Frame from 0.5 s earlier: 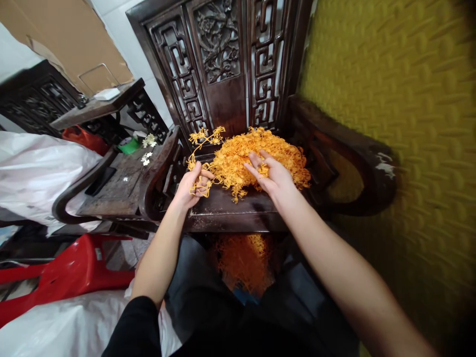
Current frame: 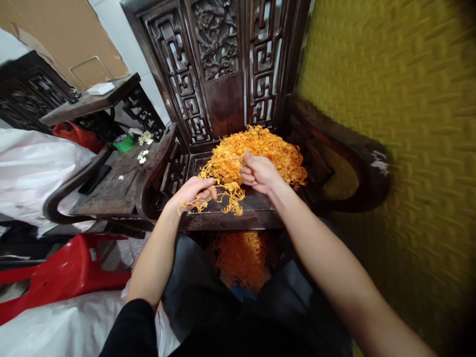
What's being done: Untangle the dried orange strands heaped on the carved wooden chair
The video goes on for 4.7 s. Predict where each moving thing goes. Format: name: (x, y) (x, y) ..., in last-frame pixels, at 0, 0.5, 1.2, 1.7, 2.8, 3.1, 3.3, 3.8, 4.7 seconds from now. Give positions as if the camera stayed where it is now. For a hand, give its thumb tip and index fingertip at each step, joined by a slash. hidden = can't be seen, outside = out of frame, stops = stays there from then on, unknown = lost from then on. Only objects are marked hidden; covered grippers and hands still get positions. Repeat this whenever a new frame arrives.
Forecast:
tangled orange sprig: (219, 196) (213, 197) (215, 195) (218, 197) (220, 199) (212, 197) (209, 191) (197, 172) (214, 175)
left hand: (215, 179)/(215, 197) (218, 181)/(214, 199) (216, 173)/(214, 191) (216, 178)/(209, 197) (214, 172)/(206, 194) (211, 172)/(204, 193) (206, 169)/(200, 191) (194, 163)/(187, 186) (231, 177)/(221, 176)
right hand: (240, 154)/(238, 166) (227, 161)/(230, 170) (233, 163)/(234, 165) (250, 154)/(250, 162) (226, 181)/(218, 184) (225, 191)/(225, 192) (223, 189)/(226, 192) (248, 157)/(250, 159) (228, 168)/(231, 177)

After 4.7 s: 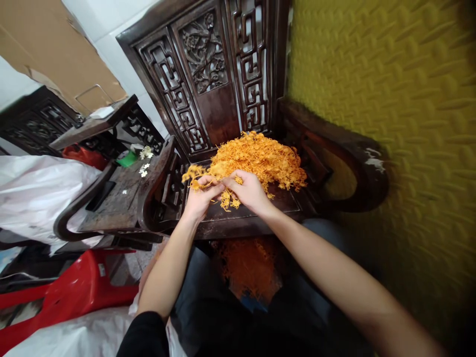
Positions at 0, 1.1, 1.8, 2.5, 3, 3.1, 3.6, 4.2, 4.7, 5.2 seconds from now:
tangled orange sprig: (210, 185) (191, 172) (182, 162) (188, 181) (151, 178) (153, 177) (177, 178) (229, 204) (225, 190) (228, 194)
left hand: (225, 186)/(217, 185) (215, 175)/(204, 175) (213, 176)/(209, 174) (192, 169)/(186, 172) (177, 168)/(171, 172) (188, 173)/(181, 174) (211, 187)/(206, 186) (238, 211)/(237, 202) (233, 194)/(230, 178) (234, 197)/(232, 185)
right hand: (222, 178)/(227, 185) (230, 174)/(225, 178) (218, 193)/(217, 169) (218, 191)/(222, 194) (256, 162)/(259, 163) (252, 167)/(250, 161) (239, 168)/(238, 174) (218, 193)/(218, 193) (228, 172)/(236, 191) (228, 173)/(236, 193)

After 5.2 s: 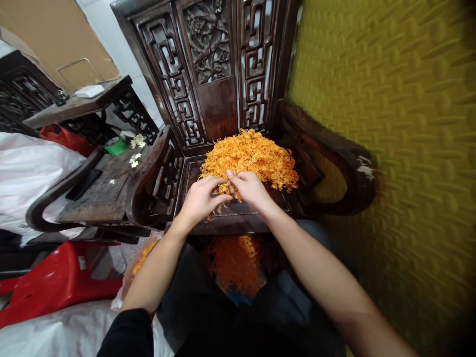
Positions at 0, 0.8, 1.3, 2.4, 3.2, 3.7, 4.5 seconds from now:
tangled orange sprig: (225, 190) (232, 185) (228, 191) (218, 195) (231, 228) (234, 233) hidden
left hand: (230, 194)/(229, 182) (234, 186)/(230, 184) (226, 185)/(231, 184) (222, 178)/(216, 184) (217, 184)/(211, 191) (222, 186)/(210, 200) (244, 191)/(238, 173)
right hand: (226, 170)/(231, 190) (236, 163)/(233, 171) unknown

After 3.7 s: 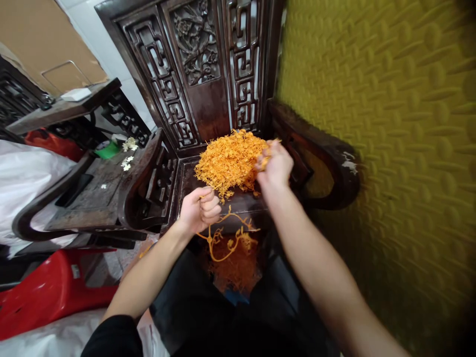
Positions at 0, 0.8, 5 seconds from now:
left hand: (213, 188)/(202, 202) (235, 191)/(229, 174) (230, 169)/(238, 166)
right hand: (265, 141)/(260, 149) (230, 166)/(215, 175) (238, 143)/(249, 137)

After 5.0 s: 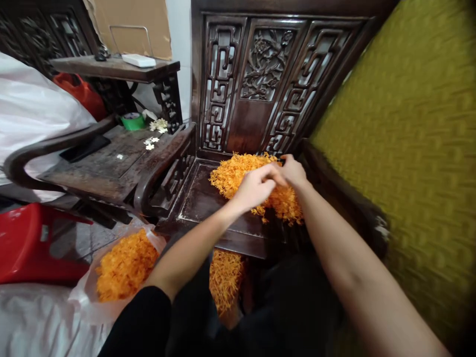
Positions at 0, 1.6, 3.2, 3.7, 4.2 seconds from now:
bushy orange strand clump: hidden hidden (278, 169) (301, 159) (417, 64)
left hand: (270, 188)/(279, 188) (244, 199)/(253, 187) (267, 203)/(272, 184) (256, 187)/(257, 179) (259, 196)/(268, 190)

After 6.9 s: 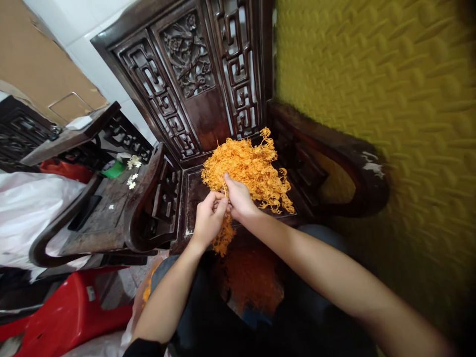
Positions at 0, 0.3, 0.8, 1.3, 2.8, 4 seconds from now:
bushy orange strand clump: (225, 226) (238, 223) (225, 227) (200, 224) (223, 229) (210, 195)
left hand: (229, 198)/(228, 204) (232, 197)/(226, 211) (207, 198)/(201, 210) (181, 193)/(175, 205) (204, 199)/(191, 211) (197, 176)/(191, 172)
right hand: (226, 168)/(228, 187) (238, 153)/(242, 172) (241, 160)/(242, 169) (235, 169)/(235, 174) unknown

